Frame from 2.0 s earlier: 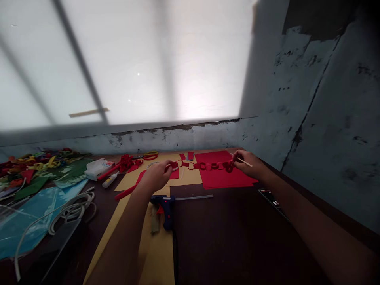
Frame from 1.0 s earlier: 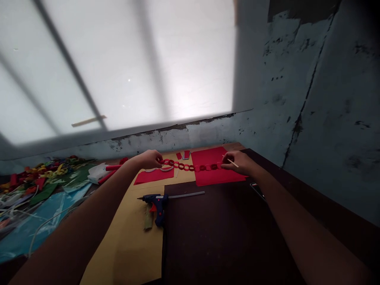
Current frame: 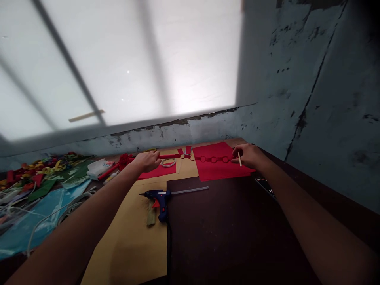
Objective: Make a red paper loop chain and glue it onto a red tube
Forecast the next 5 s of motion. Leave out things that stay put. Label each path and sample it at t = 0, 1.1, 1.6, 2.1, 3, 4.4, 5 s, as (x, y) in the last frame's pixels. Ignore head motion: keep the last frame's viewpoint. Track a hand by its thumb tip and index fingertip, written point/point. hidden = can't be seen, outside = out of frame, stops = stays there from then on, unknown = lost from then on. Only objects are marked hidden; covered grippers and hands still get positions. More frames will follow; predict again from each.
red paper loop chain with tube: (188, 157) (192, 150) (198, 155) stops
thin wooden skewer: (239, 159) (230, 163) (198, 169) (199, 172) hidden hidden hidden
small red paper rectangle: (157, 172) (157, 172) (153, 170) (148, 162) (207, 177) (192, 172) (197, 168)
left hand: (161, 159)/(158, 158) (160, 156)/(163, 152) (143, 174)/(140, 173) (133, 151)/(132, 150) (185, 157)/(184, 154) (188, 159)/(195, 156) (194, 166)/(200, 160)
right hand: (231, 161)/(233, 157) (229, 163)/(227, 160) (210, 170)/(210, 170) (207, 174)/(207, 173) (202, 163)/(199, 165) (192, 165)/(188, 160) (194, 162)/(191, 166)

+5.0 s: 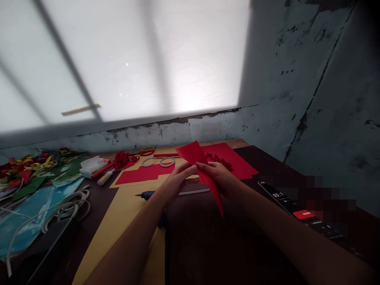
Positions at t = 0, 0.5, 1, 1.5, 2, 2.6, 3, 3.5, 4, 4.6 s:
small red paper rectangle: (203, 170) (202, 176) (195, 178) (188, 159) (184, 160) (175, 158) (175, 159) (179, 153) (191, 159) (208, 176)
left hand: (197, 166)/(203, 161) (199, 171)/(203, 163) (191, 164)/(195, 163) (185, 177)/(188, 158) (197, 172)/(195, 161) (187, 160)/(183, 155) (194, 172)/(194, 157) (195, 170)/(196, 162) (189, 174)/(192, 171) (189, 176)/(191, 173)
right hand: (197, 162)/(192, 167) (195, 164)/(192, 170) (194, 169)/(192, 170) (201, 175)/(198, 174) (198, 172)/(194, 174) (196, 164)/(198, 158) (199, 170)/(200, 161) (198, 173)/(201, 165) (195, 172)/(198, 168) (223, 167)/(220, 154)

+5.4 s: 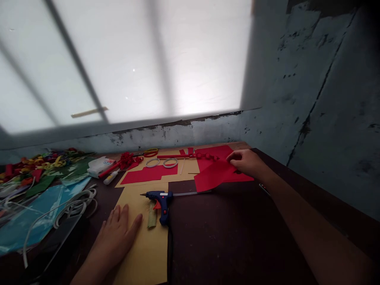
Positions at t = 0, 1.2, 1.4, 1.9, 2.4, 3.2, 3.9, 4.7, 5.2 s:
small red paper rectangle: (215, 174) (215, 160) (215, 160) (215, 161) (214, 160) (212, 163) (225, 200) (217, 202) (217, 202)
blue hot glue gun: (161, 201) (161, 201) (161, 201) (168, 197) stops
short bamboo piece: (153, 215) (153, 215) (155, 214) (159, 209) (158, 211) (159, 208) stops
long yellow paper sheet: (137, 236) (140, 216) stops
left hand: (136, 218)/(126, 208) (144, 209)/(141, 197) (160, 215)/(162, 206) (167, 215)/(163, 218) (160, 216)/(158, 216) (216, 189)/(207, 156) (218, 202)/(217, 208) (233, 233)/(219, 204) (236, 238)/(220, 205)
right hand: (233, 164)/(226, 161) (235, 155)/(230, 154) (235, 156)/(230, 153) (235, 156)/(230, 154) (236, 154)/(230, 152) (226, 163)/(221, 160) (236, 209)/(234, 210) (240, 198)/(232, 198) (240, 212)/(226, 204)

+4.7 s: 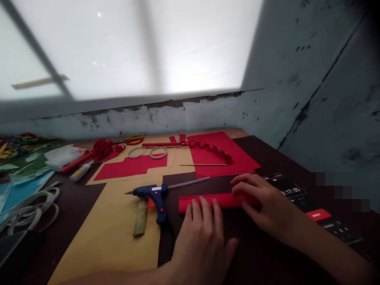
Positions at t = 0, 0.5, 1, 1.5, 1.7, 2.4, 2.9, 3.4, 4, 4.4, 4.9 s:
left hand: (234, 241)/(216, 203) (237, 247)/(217, 204) (237, 248)/(214, 203) (237, 250)/(215, 204) (237, 248)/(215, 203) (235, 246)/(210, 203) stops
right hand: (243, 198)/(233, 197) (241, 213)/(225, 203) (241, 214)/(225, 201) (243, 214)/(226, 201) (242, 214)/(226, 201) (243, 213)/(226, 201) (242, 213)/(225, 202) (253, 211)/(239, 202) (258, 217)/(243, 200) stops

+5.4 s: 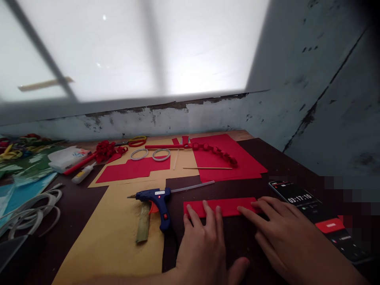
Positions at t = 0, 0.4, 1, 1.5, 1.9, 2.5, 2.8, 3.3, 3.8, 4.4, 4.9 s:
small red paper rectangle: (221, 207) (221, 207) (221, 208) (222, 208) (221, 207) (221, 208) (221, 208) (220, 207) (223, 208) (225, 211) (225, 215)
left hand: (248, 259)/(219, 207) (246, 260)/(220, 207) (244, 265)/(215, 211) (227, 257)/(196, 221) (219, 244)/(192, 232) (245, 260)/(218, 221) (216, 233)/(193, 237) (199, 223)/(210, 203) (202, 218)/(211, 208) (217, 229)/(215, 229) (214, 235)/(212, 233)
right hand: (262, 225)/(241, 210) (248, 231)/(223, 211) (257, 233)/(236, 217) (275, 230)/(257, 214) (269, 224)/(260, 218) (270, 225)/(258, 212) (268, 226)/(257, 211) (268, 219)/(260, 202) (249, 205)/(236, 199) (250, 226)/(235, 220) (243, 233)/(230, 224)

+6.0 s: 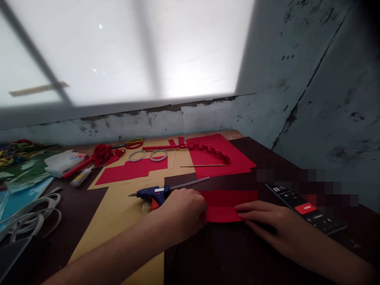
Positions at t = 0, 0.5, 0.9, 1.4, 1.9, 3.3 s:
left hand: (203, 219)/(200, 222) (202, 209)/(196, 215) (230, 244)/(222, 219) (241, 261)/(216, 215) (239, 264)/(215, 213) (241, 263)/(211, 213)
right hand: (248, 220)/(235, 218) (230, 212)/(228, 218) unknown

